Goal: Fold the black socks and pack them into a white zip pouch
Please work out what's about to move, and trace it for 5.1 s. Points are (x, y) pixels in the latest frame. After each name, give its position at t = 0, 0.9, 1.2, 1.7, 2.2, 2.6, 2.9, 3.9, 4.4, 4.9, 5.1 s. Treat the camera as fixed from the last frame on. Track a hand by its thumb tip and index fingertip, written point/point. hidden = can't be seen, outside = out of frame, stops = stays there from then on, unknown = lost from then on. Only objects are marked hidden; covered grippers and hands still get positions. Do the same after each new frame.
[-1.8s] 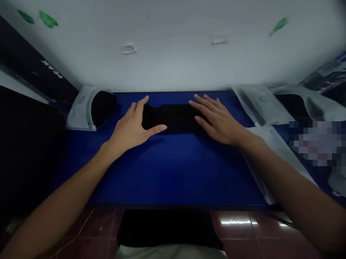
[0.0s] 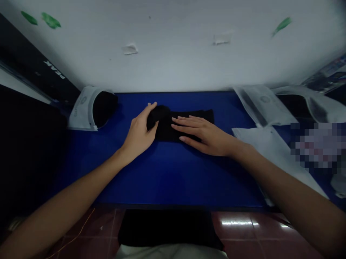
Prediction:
black socks: (177, 125) (179, 127) (180, 127) (176, 123) (173, 125) (171, 121) (171, 121) (176, 128) (173, 126) stops
left hand: (156, 120)/(158, 103) (175, 129)/(180, 115) (177, 132)/(179, 114) (173, 131)/(161, 105) (163, 125)/(154, 110) (161, 129)/(149, 107) (159, 129)/(159, 103) (150, 137)/(180, 115) (157, 132)/(165, 103) (152, 134)/(169, 108) (150, 136)/(171, 110)
right hand: (183, 139)/(169, 127) (185, 133)/(179, 132) (180, 140)/(174, 126) (179, 141)/(167, 127) (185, 133)/(174, 128) (181, 139)/(168, 130) (176, 146)/(161, 130) (192, 122)/(189, 127) (185, 130)/(181, 131) (187, 130)/(186, 113) (185, 131)/(178, 111)

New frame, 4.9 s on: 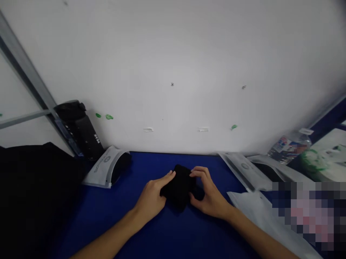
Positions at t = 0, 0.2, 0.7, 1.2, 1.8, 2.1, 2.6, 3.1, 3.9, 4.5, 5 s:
black socks: (180, 187) (179, 188) (179, 188) (179, 189) (179, 189) (178, 190) (178, 188) (180, 188) (184, 191) (191, 216) (188, 223)
white zip pouch: (265, 219) (265, 219) (265, 219) (265, 219) (265, 219) (265, 219) (265, 219) (265, 219) (280, 248) (253, 231) (198, 178)
left hand: (161, 193)/(176, 171) (159, 195)/(178, 173) (160, 194)/(178, 172) (161, 193)/(177, 172) (161, 193)/(177, 172) (161, 193)/(177, 172) (164, 189)/(173, 167) (158, 193)/(182, 173) (188, 199)/(194, 181) (193, 220)/(203, 203) (185, 199)/(192, 185)
right hand: (193, 192)/(191, 177) (191, 193)/(184, 174) (190, 193)/(182, 173) (190, 192)/(182, 174) (191, 192)/(182, 173) (191, 191)/(181, 173) (191, 192)/(182, 174) (193, 186)/(182, 170) (224, 198)/(216, 187) (218, 192)/(201, 178) (198, 186)/(190, 181)

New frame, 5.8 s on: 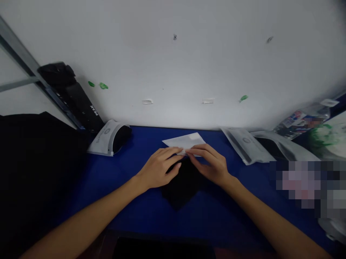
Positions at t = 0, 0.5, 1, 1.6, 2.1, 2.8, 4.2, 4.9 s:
black socks: (182, 184) (182, 184) (182, 184) (182, 184) (178, 185) (183, 173) (184, 166) (177, 181)
white zip pouch: (185, 143) (189, 145) (179, 145) (168, 141) (165, 139) (169, 139) (177, 141) (173, 141)
left hand: (179, 163)/(187, 157) (180, 163)/(186, 154) (168, 151)/(174, 149) (154, 151)/(167, 143) (152, 150)/(163, 138) (156, 152)/(167, 141) (162, 157)/(176, 144) (165, 158)/(174, 145)
right hand: (193, 155)/(186, 152) (192, 154)/(188, 149) (197, 149)/(192, 148) (187, 175)/(176, 163) (189, 193)/(165, 172) (195, 180)/(168, 164) (190, 168)/(174, 150) (182, 184)/(167, 171)

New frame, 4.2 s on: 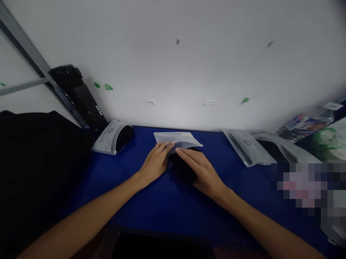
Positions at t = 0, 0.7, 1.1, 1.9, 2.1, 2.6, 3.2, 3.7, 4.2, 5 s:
black socks: (184, 165) (177, 179) (180, 164) (178, 163) (177, 160) (174, 155) (174, 155) (173, 154) (172, 154) (177, 157)
white zip pouch: (177, 140) (176, 140) (179, 140) (179, 139) (180, 140) (174, 137) (172, 135) (173, 136) (176, 137) (168, 137)
left hand: (163, 157)/(177, 144) (166, 158)/(175, 145) (166, 158)/(179, 147) (167, 161)/(184, 149) (166, 161)/(183, 149) (161, 157)/(177, 144) (160, 156)/(179, 144) (160, 155)/(178, 143) (160, 156)/(175, 143) (163, 161)/(180, 140)
right hand: (190, 168)/(175, 150) (182, 183)/(168, 169) (189, 167)/(174, 152) (191, 163)/(179, 150) (185, 160)/(181, 155) (179, 158)/(174, 146) (183, 158)/(174, 144) (184, 154)/(177, 143) (180, 155)/(174, 145) (183, 159)/(163, 153)

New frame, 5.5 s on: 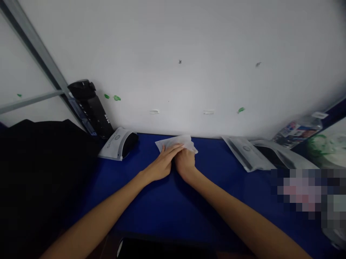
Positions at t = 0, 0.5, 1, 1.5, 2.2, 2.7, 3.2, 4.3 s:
white zip pouch: (177, 145) (174, 145) (175, 147) (174, 149) (174, 149) (170, 148) (170, 148) (183, 146)
left hand: (167, 162)/(187, 147) (164, 160)/(184, 148) (169, 163)/(182, 146) (165, 154)/(176, 154) (158, 153)/(166, 145) (180, 166)/(182, 167) (180, 167)/(179, 170) (160, 151)/(160, 154)

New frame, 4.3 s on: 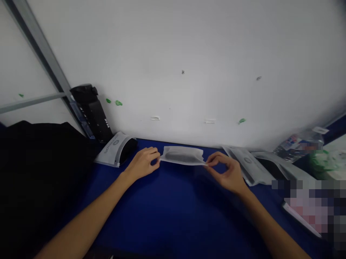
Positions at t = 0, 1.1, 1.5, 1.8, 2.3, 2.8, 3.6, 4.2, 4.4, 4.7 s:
white zip pouch: (183, 155) (233, 155) (230, 156) (240, 151) (241, 148) (245, 146) (245, 147) (250, 164) stops
white zip pouch with logo: (249, 165) (249, 165) (249, 165) (249, 165) (249, 165) (249, 165) (274, 177) (198, 163) (199, 168) (190, 166)
left hand: (159, 159)/(159, 162) (171, 169)/(176, 172) (170, 171)/(175, 177) (171, 173)/(175, 180) (205, 170)/(213, 173) (233, 161)/(231, 158) (235, 160)/(231, 155) (179, 158)/(174, 166) (182, 167)/(181, 170) (184, 176)/(187, 166)
right hand: (206, 164)/(212, 169) (226, 159)/(235, 149) (224, 161)/(239, 150) (239, 155)/(254, 150) (238, 153)/(256, 150) (239, 151)/(256, 148) (239, 152)/(257, 149) (222, 153)/(224, 146) (184, 189)/(180, 168) (197, 184)/(184, 164)

